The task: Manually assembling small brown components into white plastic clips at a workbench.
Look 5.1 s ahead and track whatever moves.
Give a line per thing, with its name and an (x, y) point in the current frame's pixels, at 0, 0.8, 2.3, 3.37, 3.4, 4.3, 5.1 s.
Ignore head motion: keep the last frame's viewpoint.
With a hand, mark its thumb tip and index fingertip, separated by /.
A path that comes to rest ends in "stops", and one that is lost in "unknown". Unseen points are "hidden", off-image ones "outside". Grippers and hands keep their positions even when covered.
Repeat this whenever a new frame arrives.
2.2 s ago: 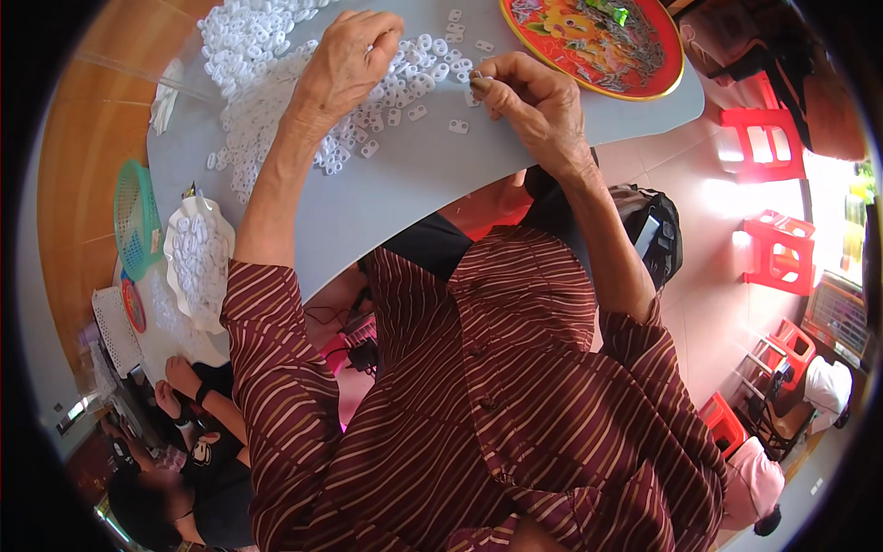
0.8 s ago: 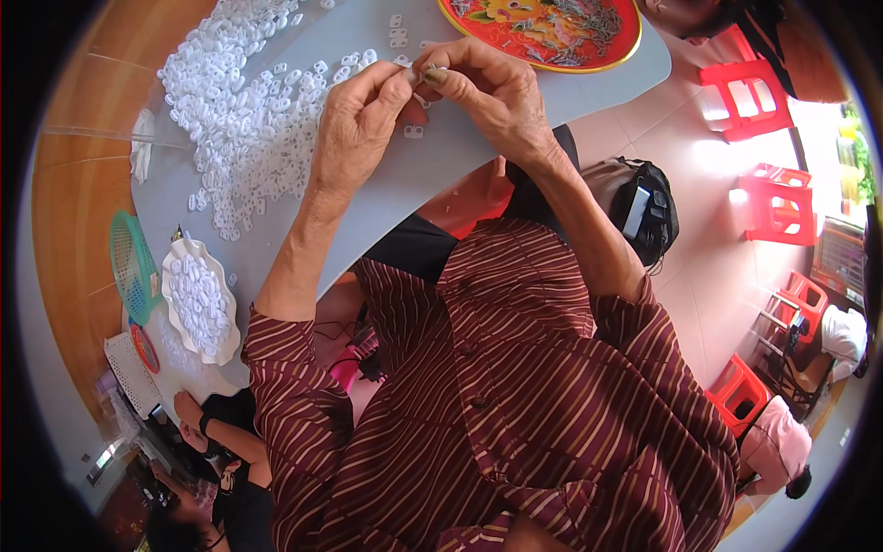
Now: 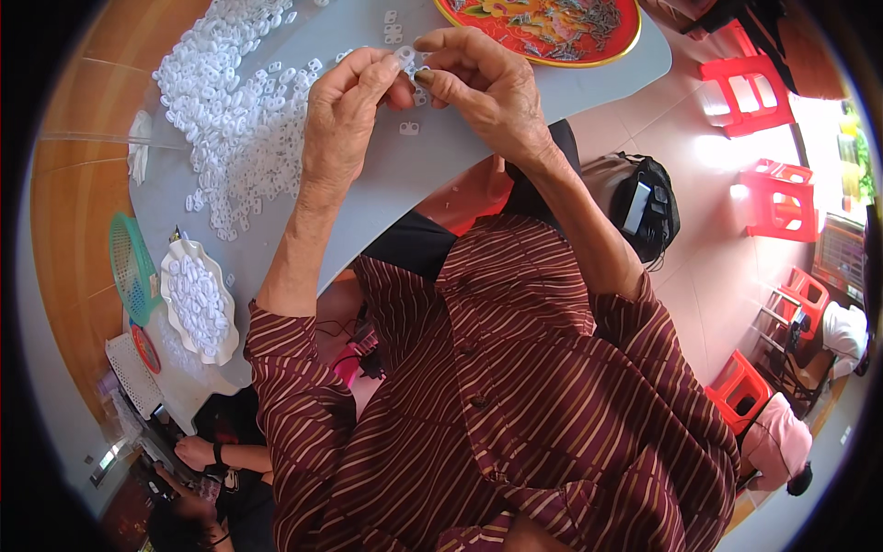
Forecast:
white oval plastic clip shell: (404, 57) (414, 75) (418, 85) hidden hidden hidden hidden
left hand: (390, 60)/(408, 71) (394, 64)/(396, 70) (406, 78)/(414, 79) (433, 105)/(438, 127) (438, 102)/(442, 126) (426, 96)/(435, 123) (383, 66)/(399, 74)
right hand: (428, 75)/(424, 49) (411, 93)/(412, 59) (422, 89)/(423, 79) (365, 38)/(360, 32) (368, 44)/(361, 39) (400, 47)/(400, 42) (427, 52)/(416, 45)

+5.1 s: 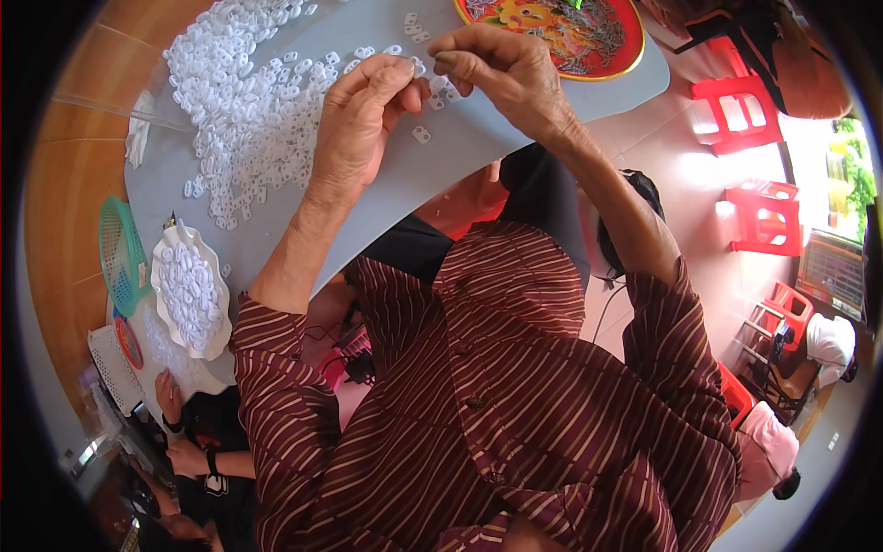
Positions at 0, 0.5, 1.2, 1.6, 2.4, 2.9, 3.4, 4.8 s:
small white two-hole plastic insert: (417, 65) (435, 88) (437, 103) (434, 99) (425, 94) (426, 95) (427, 97) (434, 99)
left hand: (403, 66)/(416, 76) (419, 90)/(430, 99) (428, 102)/(435, 110) (426, 96)/(435, 107) (414, 90)/(427, 94) (416, 89)/(428, 96) (416, 91)/(427, 99) (426, 95)/(435, 102)
right hand: (446, 57)/(434, 49) (483, 34)/(480, 24) (518, 40)/(514, 39) (511, 20)/(526, 16) (444, 84)/(438, 60) (447, 83)/(441, 61) (445, 92)/(440, 64) (444, 92)/(442, 89)

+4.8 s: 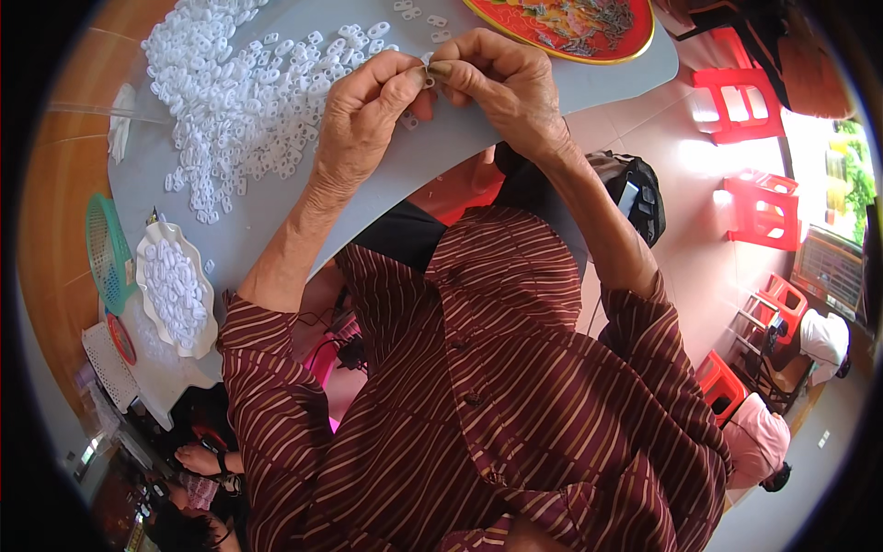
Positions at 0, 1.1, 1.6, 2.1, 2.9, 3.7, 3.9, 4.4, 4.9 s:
small white two-hole plastic insert: (428, 77) (440, 83) (432, 58) (435, 53) (434, 64) (436, 58) stops
white oval plastic clip shell: hidden hidden hidden (402, 44) (432, 51) (414, 52) (421, 51) (423, 56) (421, 40)
left hand: (418, 73)/(429, 81) (428, 81)/(440, 80) (365, 28)/(366, 25) (402, 45)/(395, 39) (422, 51)/(419, 42) (406, 44)/(412, 37) (408, 45)/(413, 32) (410, 48)/(418, 40) (405, 37)/(411, 26)
right hand: (439, 70)/(436, 67) (433, 62)/(440, 71) (446, 58)/(441, 63) (442, 63)/(433, 57) (440, 69)/(440, 37) stops

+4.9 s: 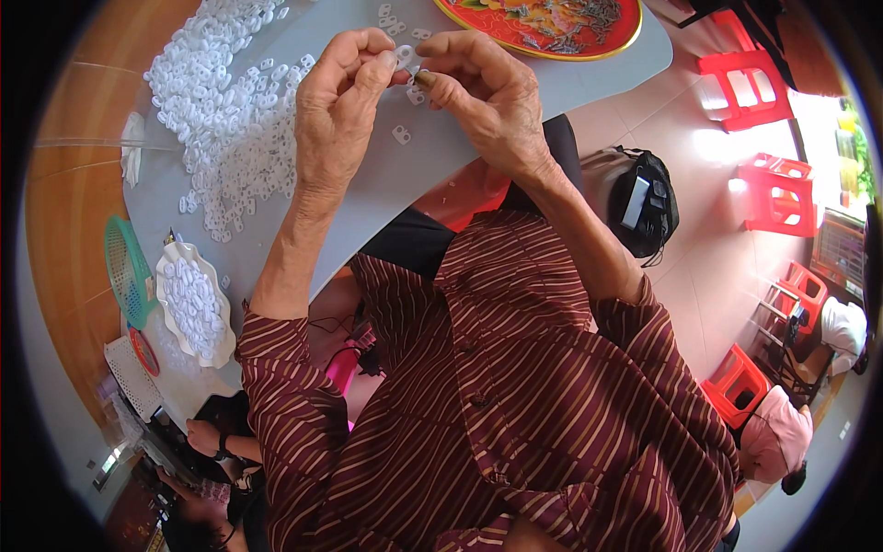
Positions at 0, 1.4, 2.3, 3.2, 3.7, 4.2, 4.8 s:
small white two-hole plastic insert: (414, 72) (407, 74) (391, 92) (388, 99) (392, 99) (388, 104) (392, 107)
white oval plastic clip shell: (403, 57) (404, 68) (390, 86) (387, 96) (391, 95) (388, 102) (391, 104)
left hand: (386, 56)/(392, 44) (393, 59)/(393, 71) (373, 78)/(370, 85) (373, 83)/(369, 96) (373, 86)/(368, 101) (372, 94)/(369, 98) (377, 96)/(373, 102)
right hand: (426, 83)/(425, 52) (416, 86)/(413, 57) (400, 106)/(390, 72) (391, 112)/(387, 84) (390, 112)/(388, 81) (387, 123)/(394, 88) (389, 123)/(396, 92)

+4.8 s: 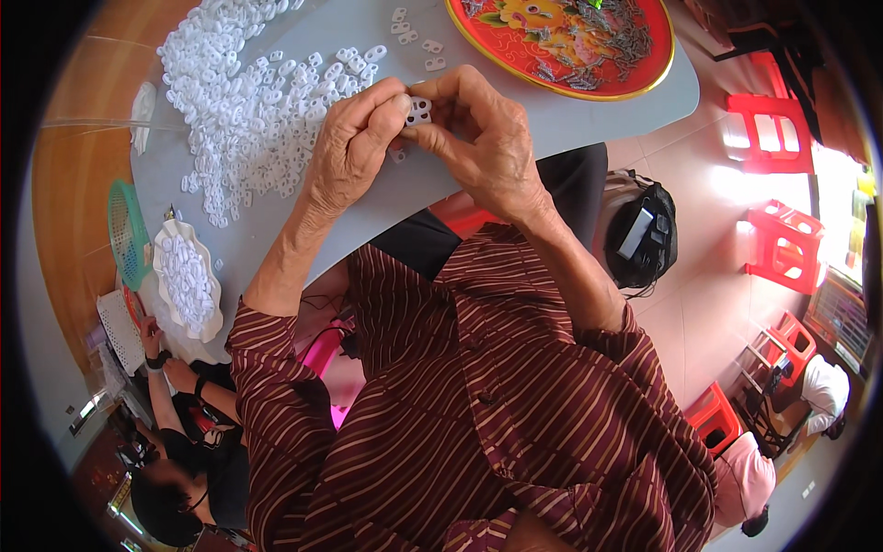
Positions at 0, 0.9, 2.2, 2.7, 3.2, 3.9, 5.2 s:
small white two-hole plastic insert: (418, 113) (444, 108) hidden hidden hidden hidden hidden
white oval plastic clip shell: (418, 110) (444, 106) hidden hidden hidden hidden hidden
small white two-hole plastic insert: (397, 153) (397, 153) (397, 153) (399, 155) (412, 107) (418, 117) (441, 123)
left hand: (404, 100)/(399, 103) (427, 98)/(430, 100) (322, 42)/(356, 53) (351, 47)/(374, 59) (393, 90)/(395, 98) (384, 85)/(410, 108) (420, 113)/(432, 113)
right hand: (413, 131)/(425, 99) (434, 120)/(447, 103) (413, 16)/(414, 13) (430, 142)/(439, 130) (448, 91)/(433, 71) (438, 105)/(434, 91) (540, 2)/outside

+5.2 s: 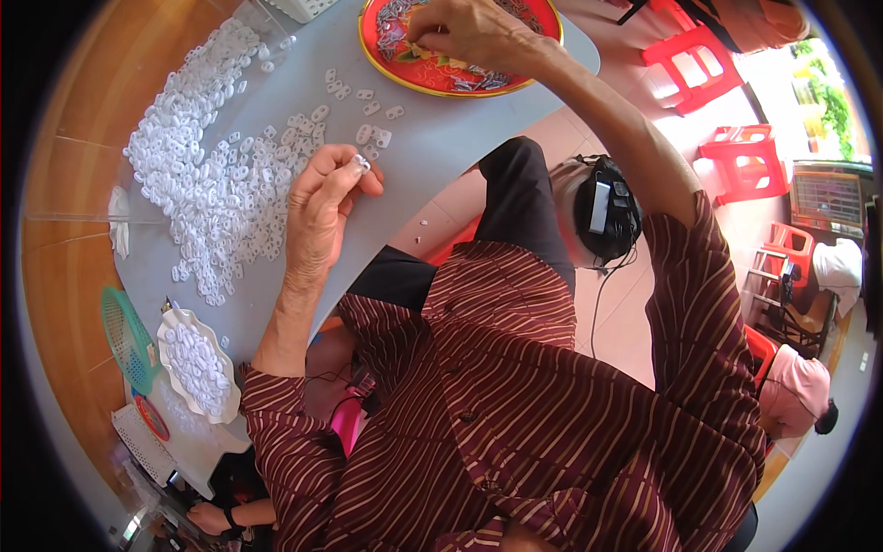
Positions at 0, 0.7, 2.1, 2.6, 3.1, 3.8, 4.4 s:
left hand: (353, 164)/(363, 161) (362, 171)/(371, 169) (352, 163)/(361, 155) (363, 164)/(372, 164) (366, 167)/(374, 167) (369, 169)/(375, 164) (368, 162)/(380, 156)
right hand: (421, 38)/(413, 39) (435, 57)/(443, 53) (399, 86)/(398, 77) (392, 144)/(381, 122) (390, 152)/(382, 127) (382, 156)/(381, 148) (380, 141)/(385, 145)

